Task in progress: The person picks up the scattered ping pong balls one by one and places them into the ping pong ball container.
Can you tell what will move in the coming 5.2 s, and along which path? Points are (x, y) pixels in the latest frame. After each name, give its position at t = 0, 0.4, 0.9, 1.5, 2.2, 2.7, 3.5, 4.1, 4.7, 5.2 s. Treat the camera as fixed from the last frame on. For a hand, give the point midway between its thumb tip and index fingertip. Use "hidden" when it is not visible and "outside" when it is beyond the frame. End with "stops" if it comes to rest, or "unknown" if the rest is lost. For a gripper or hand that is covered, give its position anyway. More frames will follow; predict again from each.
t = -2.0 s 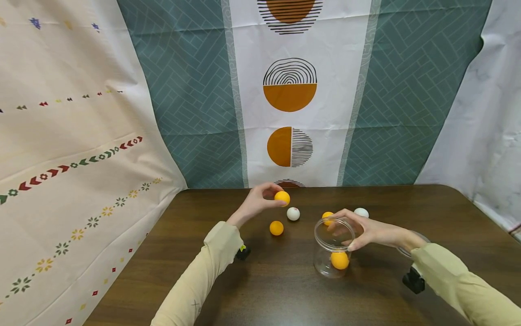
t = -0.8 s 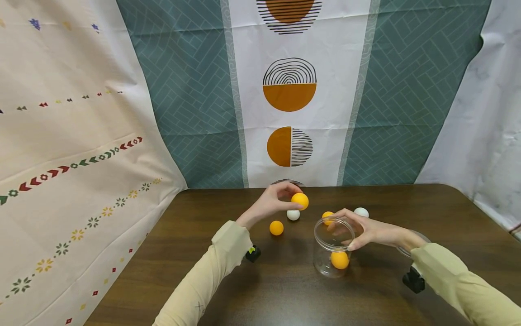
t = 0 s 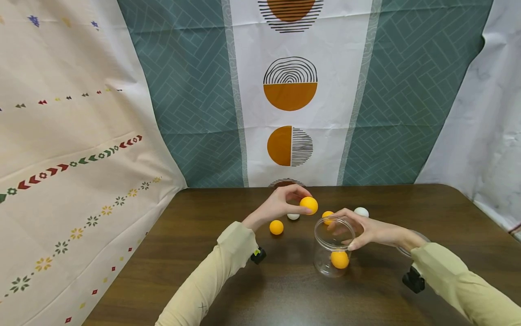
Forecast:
orange ping pong ball: (309, 206) (314, 209) (320, 212) (325, 218) (324, 220) (326, 221) (330, 237) (322, 255) stops
left hand: (308, 204) (314, 207) (320, 211) (325, 217) (325, 219) (326, 219) (327, 222) (327, 222) (323, 218) (319, 216)

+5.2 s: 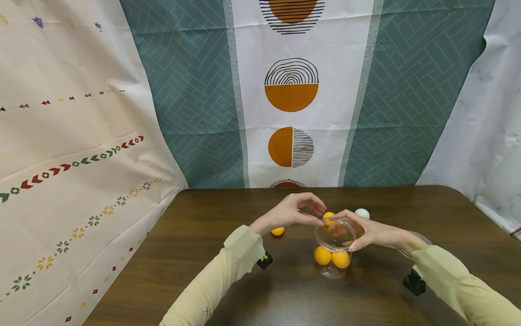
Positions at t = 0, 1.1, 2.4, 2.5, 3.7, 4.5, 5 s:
left hand: (320, 216) (306, 213) (295, 212) (294, 212) (283, 211) (273, 212) (271, 212)

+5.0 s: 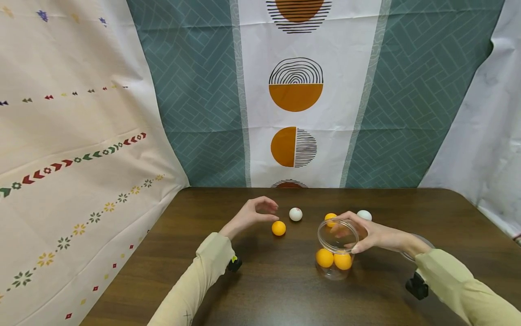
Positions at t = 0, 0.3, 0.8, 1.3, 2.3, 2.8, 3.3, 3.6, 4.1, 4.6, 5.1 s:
left hand: (274, 213) (274, 213) (273, 213) (272, 213) (273, 219) (275, 221) (277, 221) (278, 222) stops

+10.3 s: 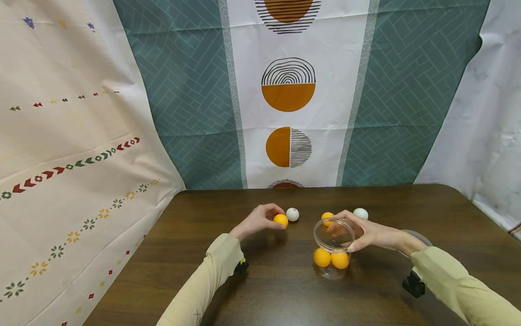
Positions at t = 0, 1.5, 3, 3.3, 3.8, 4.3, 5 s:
orange ping pong ball: (281, 221) (292, 217) (307, 215) (309, 214) (315, 217) (322, 219) (326, 222)
left hand: (282, 221) (293, 217) (308, 215) (312, 215) (318, 217) (324, 220) (329, 222)

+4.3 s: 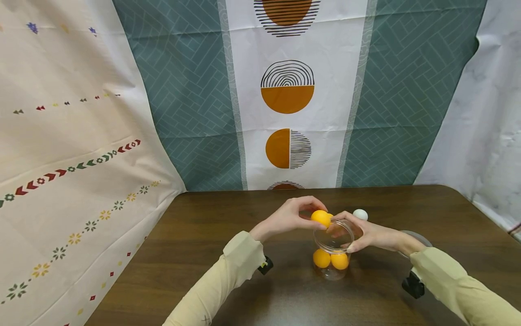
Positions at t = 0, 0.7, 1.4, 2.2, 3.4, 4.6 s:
orange ping pong ball: (321, 220) (326, 223) (327, 224) (329, 232) (331, 244) (331, 244)
left hand: (323, 221) (328, 223) (330, 224) (330, 223) (320, 220) (293, 211)

